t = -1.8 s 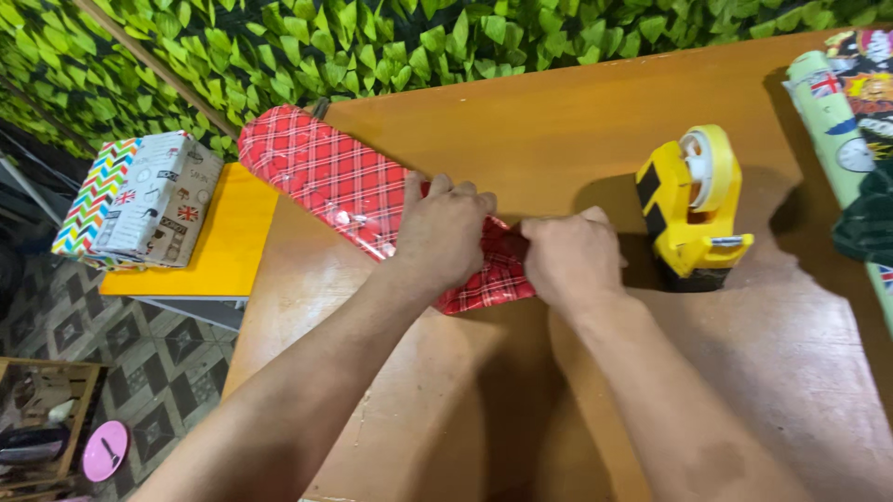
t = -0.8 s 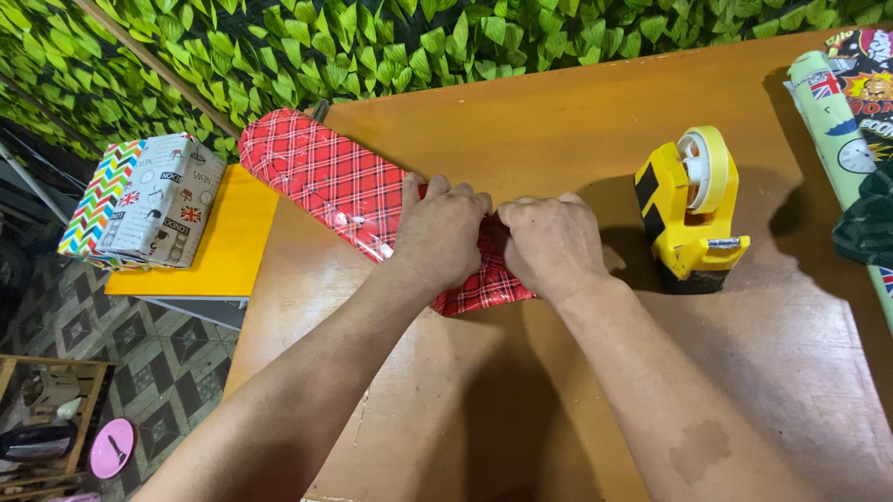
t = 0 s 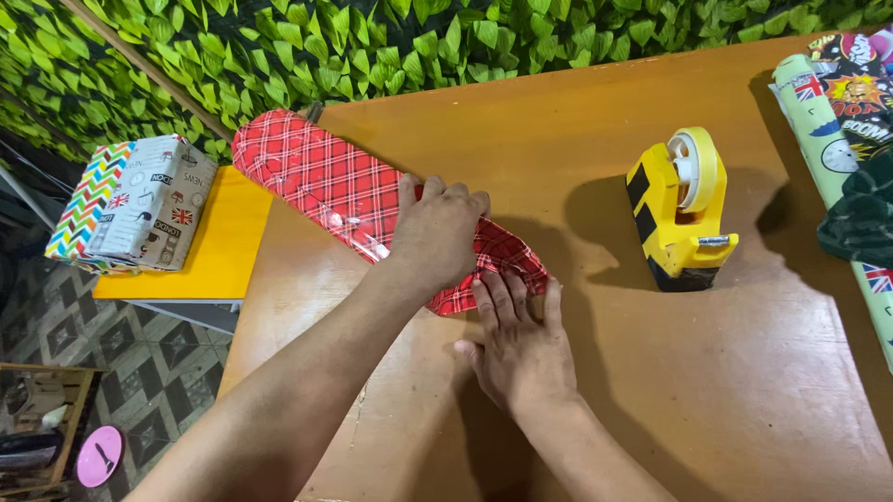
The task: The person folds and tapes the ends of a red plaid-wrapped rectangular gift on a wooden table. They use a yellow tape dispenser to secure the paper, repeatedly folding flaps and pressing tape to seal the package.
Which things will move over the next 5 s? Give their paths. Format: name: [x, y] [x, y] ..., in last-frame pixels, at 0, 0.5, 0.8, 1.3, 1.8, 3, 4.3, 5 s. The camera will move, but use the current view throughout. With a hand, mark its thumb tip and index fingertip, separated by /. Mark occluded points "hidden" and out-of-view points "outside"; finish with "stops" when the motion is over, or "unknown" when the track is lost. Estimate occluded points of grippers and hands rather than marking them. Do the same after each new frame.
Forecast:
left hand: [455, 240]/[475, 216] [457, 241]/[475, 217] [455, 242]/[473, 215] [459, 249]/[479, 216] [455, 244]/[478, 217] [467, 241]/[478, 228] [463, 252]/[475, 229] [474, 242]/[479, 235]
right hand: [464, 338]/[481, 274] [454, 340]/[466, 289] [453, 340]/[467, 282] [535, 261]/[526, 246] [533, 259]/[534, 251] [503, 273]/[505, 258] [493, 254]/[498, 259] [516, 274]/[534, 262]

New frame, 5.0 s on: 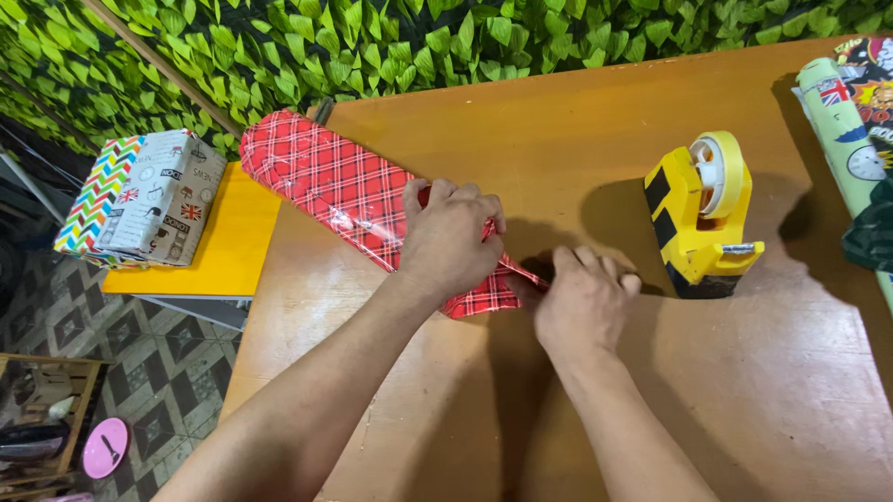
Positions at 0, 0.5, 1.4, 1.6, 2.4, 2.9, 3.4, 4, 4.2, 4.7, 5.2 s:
red plaid-wrapped gift: [371, 204] [371, 191] [377, 189] [382, 184] [379, 182] [371, 177] stops
left hand: [488, 242]/[493, 235] [414, 229]/[409, 217] [423, 281]/[456, 227] [423, 282]/[457, 233] [419, 285]/[457, 238] [450, 261]/[466, 213] [447, 258]/[466, 215] stops
right hand: [528, 275]/[547, 263] [477, 240]/[482, 195] [539, 250]/[517, 239] [525, 237]/[526, 230] [473, 254]/[483, 225] [478, 255]/[497, 219] [532, 248]/[519, 244] [495, 263]/[504, 240] [486, 257]/[496, 242] [498, 256]/[500, 245] [526, 253]/[514, 248]

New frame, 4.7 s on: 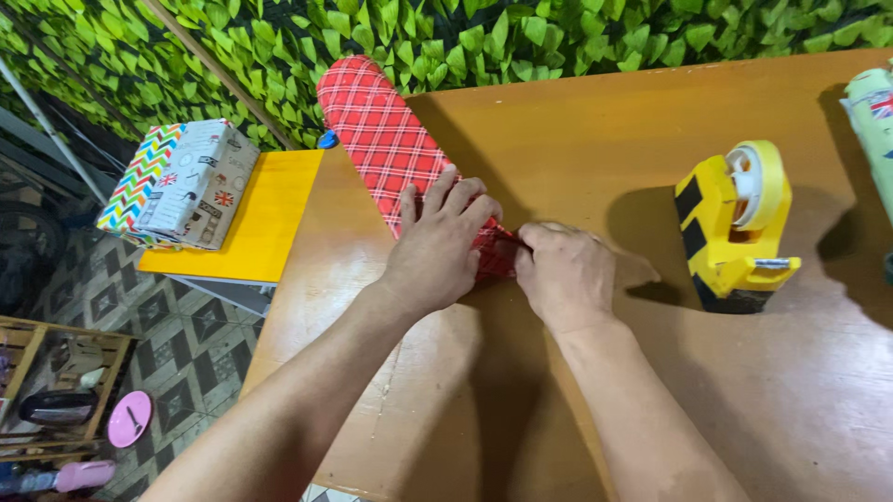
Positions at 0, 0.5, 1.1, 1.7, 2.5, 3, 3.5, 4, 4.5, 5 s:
left hand: [472, 257]/[495, 214] [472, 251]/[496, 217] [489, 253]/[505, 220] [486, 253]/[506, 216] [486, 254]/[501, 222] [488, 258]/[501, 213] [457, 271]/[519, 194] [476, 281]/[512, 206] [471, 249]/[504, 221] [481, 256]/[507, 225]
right hand: [527, 256]/[530, 244] [556, 255]/[543, 249] [552, 247]/[554, 231] [553, 256]/[553, 236] [554, 255]/[553, 259] [541, 251]/[534, 240] [551, 256]/[539, 242] [531, 267]/[530, 255] [498, 278]/[516, 270] [476, 336]/[483, 280]

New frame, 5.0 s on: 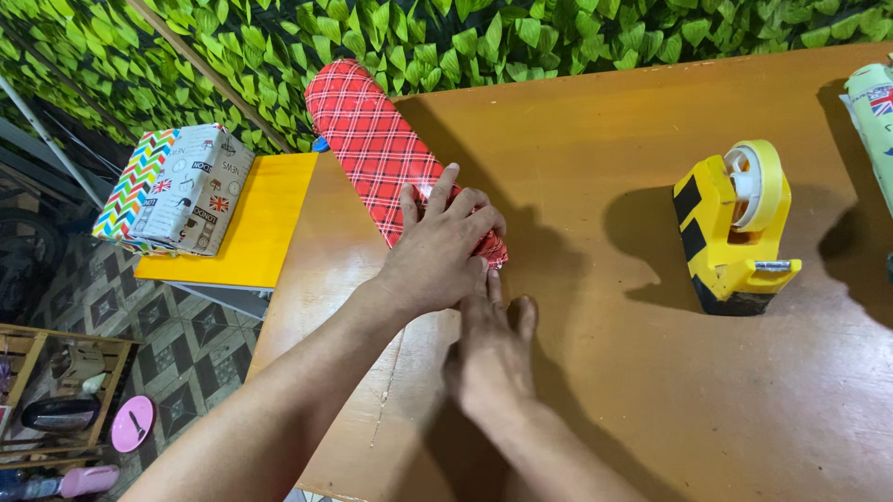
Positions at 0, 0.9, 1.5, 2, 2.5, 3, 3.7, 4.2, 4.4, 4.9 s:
red plaid-wrapped gift: [395, 167] [431, 178] [426, 176] [426, 179] [429, 177] [423, 176] [427, 176] [407, 178] [403, 188] [398, 166]
left hand: [469, 264]/[494, 233] [440, 301]/[447, 269] [440, 303]/[451, 270] [440, 299]/[454, 270] [433, 299]/[450, 266] [430, 299]/[449, 268] [433, 296]/[444, 264] [424, 347]/[438, 283] [424, 316]/[432, 250] [422, 268]/[399, 111]
right hand: [467, 345]/[472, 288] [481, 290]/[471, 254] [484, 287]/[478, 259] [472, 290]/[464, 268] [461, 285]/[457, 280] [476, 286]/[469, 269] [467, 284]/[466, 274] [472, 253]/[459, 245] [463, 220]/[453, 201] [419, 261]/[438, 136]

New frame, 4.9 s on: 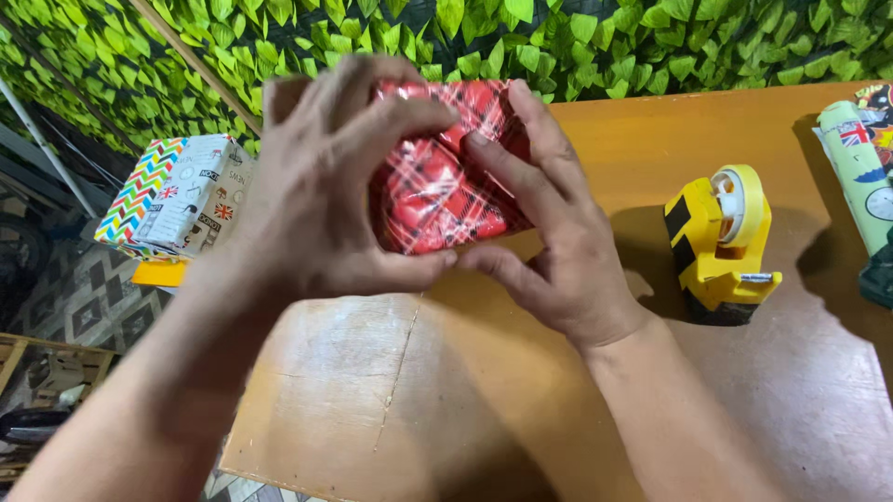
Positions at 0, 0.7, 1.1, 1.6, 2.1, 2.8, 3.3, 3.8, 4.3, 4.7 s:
red plaid-wrapped gift: [440, 167] [406, 286] [557, 192] [527, 187] [506, 168] [556, 148] [584, 153] stops
strip of clear tape: hidden hidden hidden hidden hidden hidden hidden [756, 296] [744, 294] [731, 313]
left hand: [453, 261]/[449, 118] [509, 319]/[531, 235] [619, 279]/[612, 228] [525, 287]/[502, 223] [503, 292]/[501, 243] [552, 261]/[555, 224] [569, 268]/[575, 232] stops
right hand: [450, 255]/[476, 143] [523, 310]/[539, 257] [606, 255]/[675, 178] [565, 286]/[603, 181] [541, 287]/[555, 220] [755, 254]/[733, 278] [736, 249]/[736, 275] [772, 295]/[761, 303] [749, 296]/[737, 306] [737, 305]/[733, 315]

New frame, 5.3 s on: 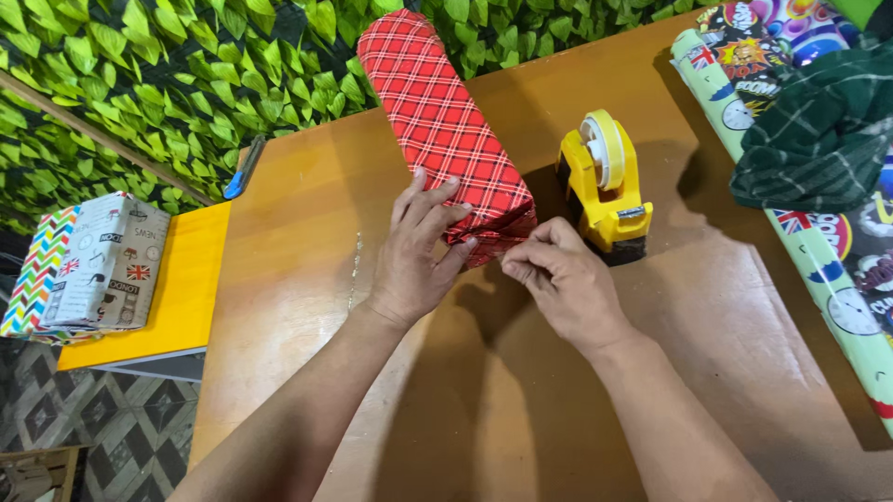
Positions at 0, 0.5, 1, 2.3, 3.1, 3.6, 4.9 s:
left hand: [471, 245]/[465, 213] [473, 244]/[468, 212] [472, 244]/[467, 211] [477, 239]/[467, 206] [605, 280]/[582, 228] [614, 245]/[602, 221] [609, 239]/[596, 203]
right hand: [507, 271]/[511, 258] [504, 265]/[505, 251] [495, 250]/[512, 247] [517, 234]/[543, 220] [667, 208]/[654, 217] [624, 192]/[618, 209] [641, 261]/[644, 262]

